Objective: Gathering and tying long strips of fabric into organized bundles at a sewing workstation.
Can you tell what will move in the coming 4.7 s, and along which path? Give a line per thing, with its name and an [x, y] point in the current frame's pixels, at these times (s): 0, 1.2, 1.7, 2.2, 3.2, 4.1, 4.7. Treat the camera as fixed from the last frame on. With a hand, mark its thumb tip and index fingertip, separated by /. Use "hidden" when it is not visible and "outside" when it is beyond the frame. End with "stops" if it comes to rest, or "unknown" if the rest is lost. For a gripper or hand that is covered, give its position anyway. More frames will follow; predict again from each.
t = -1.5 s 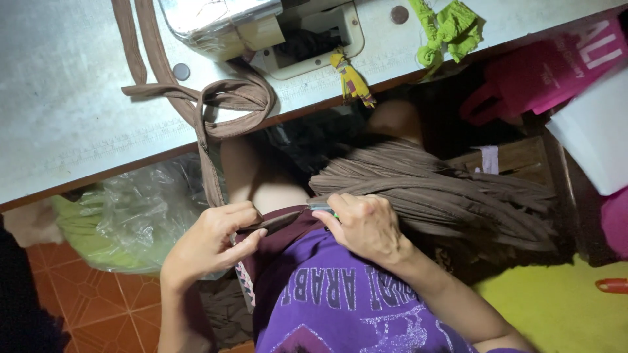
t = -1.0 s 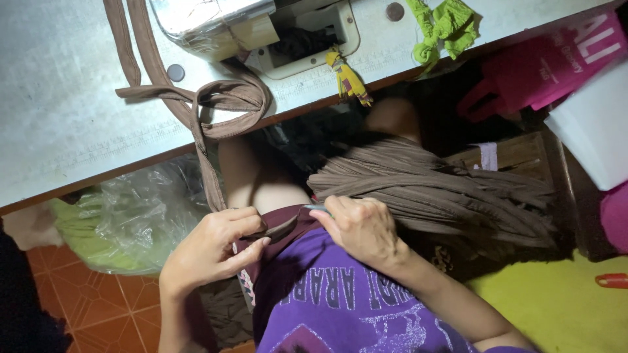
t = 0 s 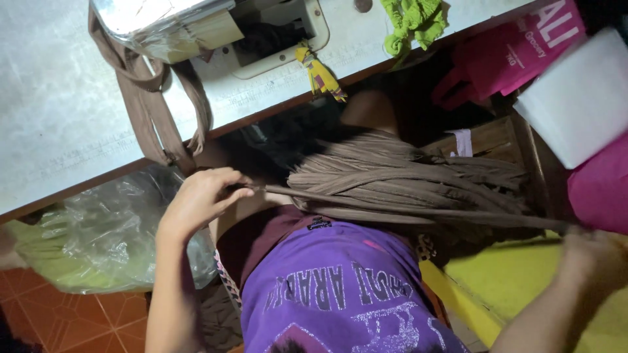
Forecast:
long brown fabric strip: [285, 192] [199, 176] [284, 203] [279, 200] [204, 162] [264, 192] [176, 188]
green-handled thread snips: hidden [317, 195] hidden hidden [332, 198] [342, 205] [347, 208]
left hand: [252, 194]/[248, 191] [268, 203]/[267, 197] [269, 219]/[279, 201] [259, 194]/[261, 193] [286, 214]/[288, 214] [236, 194]/[236, 194] [263, 207]/[261, 208]
right hand: [573, 228]/[577, 245] [290, 206]/[301, 173] [587, 164]/[582, 167] [597, 208]/[622, 212] [313, 198]/[318, 181] [609, 231]/[612, 219] [327, 205]/[338, 193]

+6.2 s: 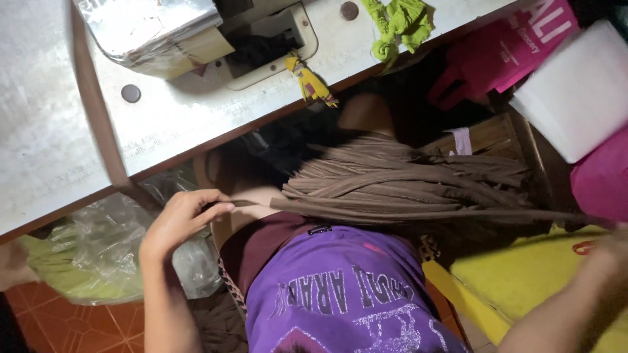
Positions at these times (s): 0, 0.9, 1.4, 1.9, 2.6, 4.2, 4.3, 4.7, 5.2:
long brown fabric strip: [275, 204] [152, 197] [230, 186] [275, 209] [170, 177] [265, 205] [267, 200] [182, 181] [165, 183]
green-handled thread snips: hidden [284, 211] [424, 197] [365, 204] [285, 213] hidden hidden [451, 179] [289, 208]
left hand: [234, 210]/[233, 213] [240, 221]/[241, 228] [311, 232]/[295, 238] [236, 207]/[237, 213] [251, 217]/[251, 219] [221, 202]/[225, 210] [228, 199]/[226, 211] [239, 214]/[232, 228] [242, 225]/[246, 232]
right hand: [606, 220]/[621, 226] [278, 220]/[296, 216] [387, 205]/[384, 204] [624, 212]/[615, 224] [279, 224]/[295, 210] unknown

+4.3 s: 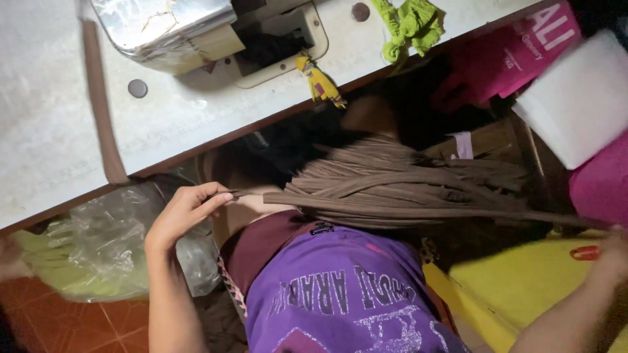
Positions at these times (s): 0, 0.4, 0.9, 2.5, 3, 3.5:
long brown fabric strip: [270, 198] [185, 178] [169, 178] [228, 185] [277, 197] [173, 173]
green-handled thread snips: hidden [455, 182] [293, 208] [529, 191] [441, 200] [354, 209]
left hand: [231, 197]/[229, 208] [242, 212]/[235, 226] [247, 224]/[250, 230] [297, 228]/[291, 225] [244, 195]/[245, 197] [248, 204]/[250, 209]

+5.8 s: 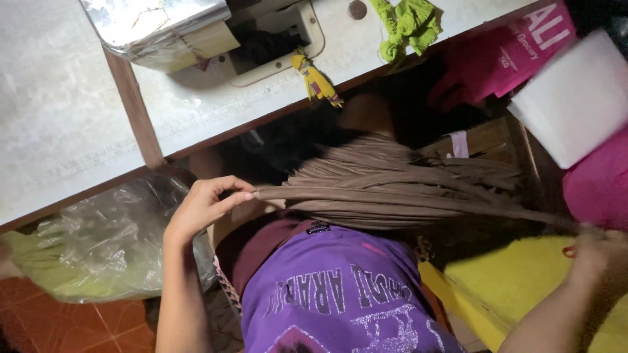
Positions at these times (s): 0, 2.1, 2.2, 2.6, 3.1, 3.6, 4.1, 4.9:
long brown fabric strip: [270, 193] [207, 165] [220, 173] [173, 266] [233, 223] [266, 188] [209, 183] [146, 187]
green-handled thread snips: hidden [555, 244] [455, 223] [365, 234] [596, 216] [572, 219] [559, 204] [287, 202]
left hand: [251, 195]/[255, 193] [266, 237]/[266, 230] [310, 250]/[294, 244] [124, 291]/[132, 259] [171, 227]/[178, 237] [227, 188]/[225, 200] [233, 202]/[236, 201] [247, 222]/[245, 222]

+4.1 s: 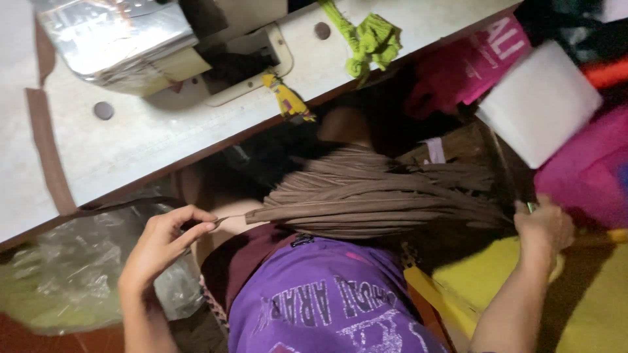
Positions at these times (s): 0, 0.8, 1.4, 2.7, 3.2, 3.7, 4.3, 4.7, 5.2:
long brown fabric strip: [186, 208] [118, 219] [123, 217] [252, 223] [165, 195] [140, 206] [195, 211] [217, 240] [161, 203]
green-handled thread snips: [531, 207] [266, 223] [274, 221] hidden [493, 185] [266, 220] [364, 219] [452, 213] [532, 207]
left hand: [212, 226]/[216, 225] [224, 247]/[222, 247] [233, 252]/[231, 249] [203, 233]/[199, 241] [211, 220]/[203, 233] [212, 242]/[204, 253] [242, 259]/[239, 258] [156, 271]/[156, 275] [223, 221]/[214, 238]
right hand: [517, 207]/[531, 202] [259, 234]/[280, 227] [263, 227]/[286, 223] unknown

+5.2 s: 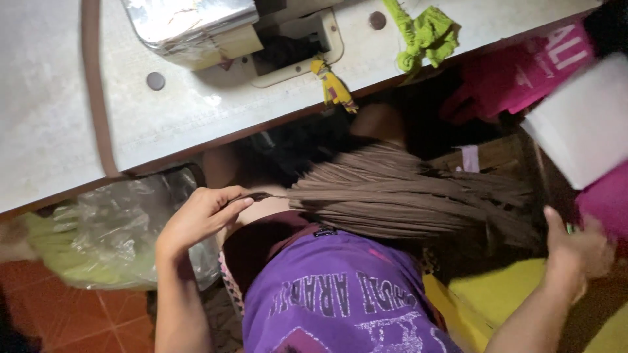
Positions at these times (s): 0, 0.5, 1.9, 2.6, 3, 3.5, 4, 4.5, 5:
long brown fabric strip: [196, 176] [179, 176] [271, 223] [200, 169] [201, 172] [231, 172] [261, 206] [179, 184] [171, 183]
green-handled thread snips: [570, 228] [299, 208] hidden [501, 191] [302, 204] [334, 232] [405, 205] [464, 184] [295, 203]
left hand: [252, 202]/[241, 217] [255, 222]/[261, 225] [243, 225]/[246, 228] [274, 209]/[275, 205] [274, 219]/[273, 217] [300, 228]/[301, 235] [229, 207]/[233, 210] [258, 200]/[256, 210] [261, 214]/[262, 218]
right hand: [545, 212]/[576, 220] [292, 221]/[312, 214] outside [491, 181]/[503, 179] [295, 213]/[314, 206] [307, 234]/[319, 229] unknown

